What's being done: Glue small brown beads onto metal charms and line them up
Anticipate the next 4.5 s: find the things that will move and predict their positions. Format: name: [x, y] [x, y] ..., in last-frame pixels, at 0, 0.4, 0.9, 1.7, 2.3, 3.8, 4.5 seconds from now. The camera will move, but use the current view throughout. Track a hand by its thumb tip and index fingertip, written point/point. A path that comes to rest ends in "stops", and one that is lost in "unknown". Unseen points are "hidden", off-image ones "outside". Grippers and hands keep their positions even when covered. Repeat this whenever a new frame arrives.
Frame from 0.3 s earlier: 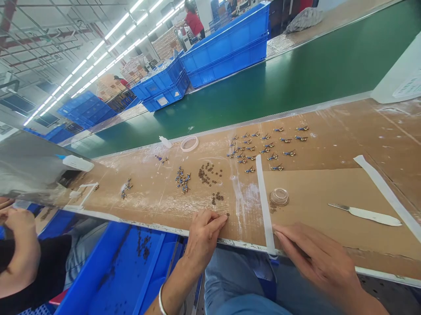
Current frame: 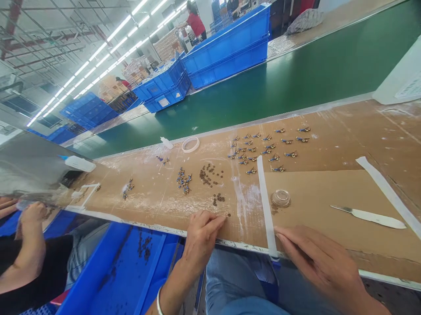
blue and gold metal charm: hidden hidden [181, 164] [267, 190] [280, 186] [230, 212] [229, 209]
left hand: [218, 220]/[226, 217] [177, 175]/[177, 173] [187, 161]/[185, 160] [274, 190]/[265, 188] [286, 188]/[280, 190] [234, 208]/[227, 214] [232, 207]/[228, 214]
right hand: [286, 236]/[276, 231] [287, 245]/[275, 233] [291, 242]/[276, 232] [293, 231]/[282, 227] [300, 231]/[287, 230] [294, 235]/[284, 230] [293, 234]/[286, 229]

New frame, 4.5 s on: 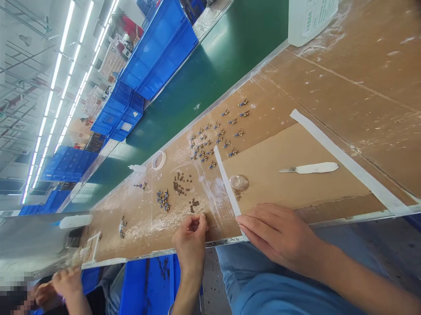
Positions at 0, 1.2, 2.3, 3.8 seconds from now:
blue and gold metal charm: [203, 215] [218, 232] [245, 140] [245, 140]
small brown bead: [205, 215] [216, 237] hidden hidden
small brown bead: hidden hidden [190, 208] [219, 208]
left hand: [205, 212]/[205, 220] [211, 235]/[215, 238] [185, 211]/[191, 208] [215, 206]/[218, 209]
right hand: [244, 225]/[238, 222] [222, 242]/[216, 242] [251, 221]/[240, 217] [247, 219]/[238, 216]

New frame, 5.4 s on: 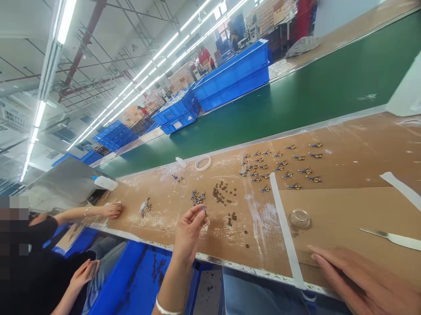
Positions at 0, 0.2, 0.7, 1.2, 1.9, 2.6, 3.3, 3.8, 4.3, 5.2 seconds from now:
blue and gold metal charm: [204, 208] [228, 214] [282, 212] [307, 206] [311, 204] [251, 240] [252, 238] [257, 238] [263, 253] [289, 275]
small brown bead: [247, 246] [247, 246] [247, 246] [247, 246] [247, 246] [247, 246] [248, 240] [252, 238] [257, 254] [285, 277]
left hand: [205, 210]/[204, 205] [229, 217]/[225, 210] [278, 212]/[267, 211] [295, 208]/[288, 206] [298, 208]/[291, 206] [249, 241]/[241, 240] [247, 240]/[240, 237] [253, 243]/[251, 243] [259, 254]/[246, 248] [279, 284]/[283, 281]
right hand: [326, 271]/[312, 252] [331, 260]/[315, 249] [332, 254]/[317, 247] [336, 254]/[320, 247] [341, 253]/[324, 246] [333, 257]/[323, 248] [335, 256]/[326, 250] [333, 256]/[324, 249] [308, 270]/[294, 263] [309, 284]/[294, 275]

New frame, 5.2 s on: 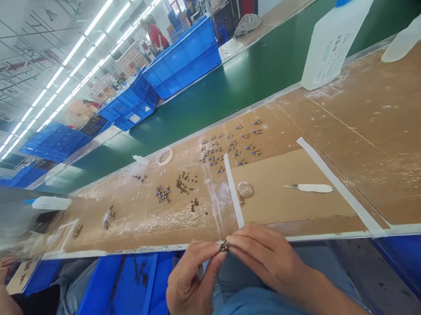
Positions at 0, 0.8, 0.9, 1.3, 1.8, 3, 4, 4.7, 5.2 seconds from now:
blue and gold metal charm: [224, 247] [240, 135] [232, 140] [241, 142] [241, 142] [241, 142] [241, 142] hidden hidden
blue and gold metal charm: hidden hidden hidden hidden hidden hidden [167, 204] [221, 188] [238, 182]
left hand: [220, 256]/[221, 253] [236, 135]/[237, 140] [228, 136]/[230, 140] [178, 203]/[183, 203] [189, 205]/[194, 205] [168, 210]/[171, 208] [172, 202]/[170, 201] [221, 190]/[218, 188] [237, 186]/[235, 185]
right hand: [237, 248]/[228, 245] [269, 217]/[256, 214] [270, 218]/[256, 214] [264, 229]/[255, 222] [263, 231]/[256, 222] [263, 231]/[255, 225] [264, 231]/[256, 224] [265, 220]/[256, 218] [267, 220]/[259, 216]

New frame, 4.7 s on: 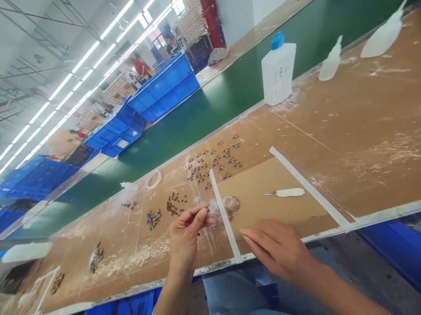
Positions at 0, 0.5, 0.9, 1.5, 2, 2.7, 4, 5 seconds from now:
blue and gold metal charm: [208, 207] [221, 200] [223, 200] [212, 204] [191, 242] [193, 239] [214, 259] [239, 161]
small brown bead: [200, 237] [200, 237] [200, 237] [200, 237] [200, 237] [196, 239] [216, 262] hidden
left hand: [207, 210]/[205, 208] [222, 203]/[221, 202] [225, 202]/[227, 203] [214, 208]/[212, 207] [188, 243]/[186, 243] [191, 242]/[191, 243] [211, 263]/[208, 258] [240, 155]/[238, 158]
right hand: [250, 236]/[242, 234] [252, 234]/[245, 232] [252, 234]/[246, 232] [254, 234]/[247, 231] [245, 244]/[239, 241] [244, 243]/[238, 239] [223, 262]/[216, 262] [252, 225]/[240, 224]

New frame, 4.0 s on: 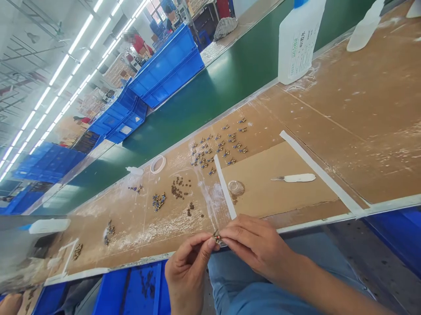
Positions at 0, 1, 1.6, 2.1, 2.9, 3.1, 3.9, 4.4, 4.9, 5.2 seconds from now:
blue and gold metal charm: [217, 237] [245, 145] [249, 143] stops
blue and gold metal charm: hidden hidden hidden hidden [173, 198] [191, 197] [228, 183] [232, 181] [229, 183] [197, 207]
left hand: [214, 240]/[211, 236] [246, 139]/[244, 142] [160, 200]/[163, 201] [165, 199]/[167, 195] [170, 200]/[171, 196] [189, 201]/[188, 198] [225, 187]/[226, 187] [231, 184]/[232, 187] [225, 186]/[227, 188] [197, 209]/[194, 207]
right hand: [227, 240]/[219, 239] [257, 207]/[244, 206] unknown

